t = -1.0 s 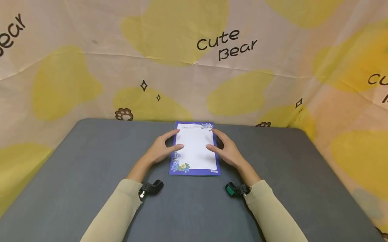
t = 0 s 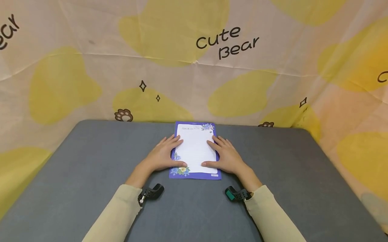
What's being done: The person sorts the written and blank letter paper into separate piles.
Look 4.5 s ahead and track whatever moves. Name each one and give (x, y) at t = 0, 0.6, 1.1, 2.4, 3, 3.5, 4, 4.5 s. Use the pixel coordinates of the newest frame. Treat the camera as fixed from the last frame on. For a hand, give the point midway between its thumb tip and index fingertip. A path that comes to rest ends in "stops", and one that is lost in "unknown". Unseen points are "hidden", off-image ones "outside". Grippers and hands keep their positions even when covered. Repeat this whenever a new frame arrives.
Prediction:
purple-bordered letter paper: (195, 149) (195, 149) (195, 148) (198, 143) (203, 145) (200, 144) stops
right hand: (203, 153) (202, 154) (204, 150) (216, 133) (215, 135) (212, 136) stops

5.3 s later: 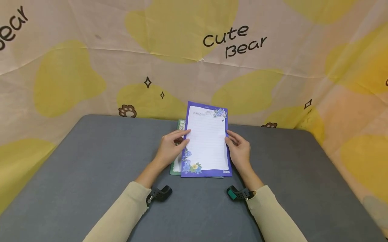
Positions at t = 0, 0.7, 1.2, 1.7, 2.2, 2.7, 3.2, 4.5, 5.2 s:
purple-bordered letter paper: (207, 140) (226, 136) (243, 138) (251, 144) (247, 148) stops
left hand: (187, 136) (204, 131) (220, 134) (229, 140) (228, 145) (227, 145) (227, 143) (180, 137) (182, 146)
right hand: (224, 134) (244, 128) (262, 129) (267, 137) (262, 142) (260, 144) (254, 144) stops

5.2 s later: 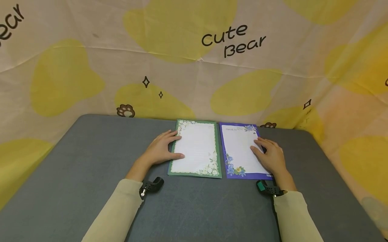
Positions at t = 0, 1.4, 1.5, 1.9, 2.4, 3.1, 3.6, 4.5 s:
green-bordered letter paper: (196, 148) (196, 148) (196, 148) (195, 148) (198, 148) (201, 146) (201, 143) (199, 136)
left hand: (180, 146) (181, 147) (181, 147) (180, 147) (184, 145) (182, 136) (181, 137) (178, 127)
right hand: (252, 144) (206, 154) (207, 153) (209, 148) (215, 138) (216, 137) (216, 138) (217, 127)

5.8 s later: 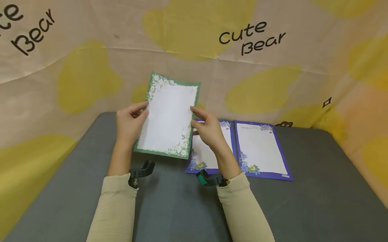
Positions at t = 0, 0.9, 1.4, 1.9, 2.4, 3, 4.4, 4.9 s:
green-bordered letter paper: (169, 117) (165, 135) (165, 139) stops
left hand: (146, 106) (147, 122) (147, 127) (148, 133) (148, 133) (187, 137) (204, 148) (205, 145)
right hand: (189, 114) (182, 130) (182, 134) (181, 137) (182, 134) (203, 133) (220, 143) (230, 133)

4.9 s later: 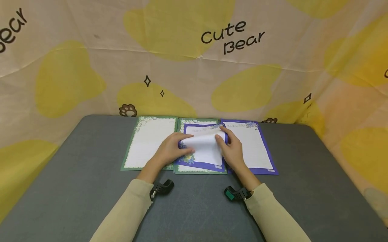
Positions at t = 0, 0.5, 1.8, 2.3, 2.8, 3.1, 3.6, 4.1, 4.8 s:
purple-bordered letter paper: (202, 145) (206, 143) (219, 141) (239, 138) (249, 138) (248, 141) (247, 146) stops
green-bordered letter paper: (189, 169) (189, 169) (189, 169) (189, 169) (189, 169) (189, 169) (189, 169) (189, 169) (201, 146)
left hand: (192, 144) (189, 132) (198, 131) (216, 131) (228, 135) (228, 138) (226, 139) (222, 136) (187, 142)
right hand: (216, 131) (217, 130) (234, 128) (254, 124) (265, 128) (264, 131) (260, 138) stops

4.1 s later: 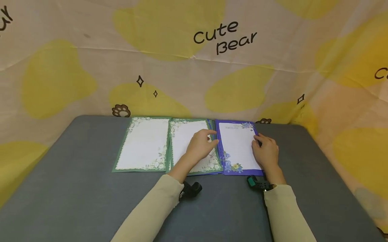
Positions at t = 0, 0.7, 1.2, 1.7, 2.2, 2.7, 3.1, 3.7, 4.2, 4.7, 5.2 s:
left hand: (215, 136) (180, 143) (181, 145) (182, 147) (182, 145) (182, 146) (184, 146) (183, 142) (179, 134) (178, 131) (177, 130)
right hand: (253, 138) (253, 138) (216, 136) (200, 149) (201, 148) (210, 134) (210, 135) (211, 136) (213, 133) stops

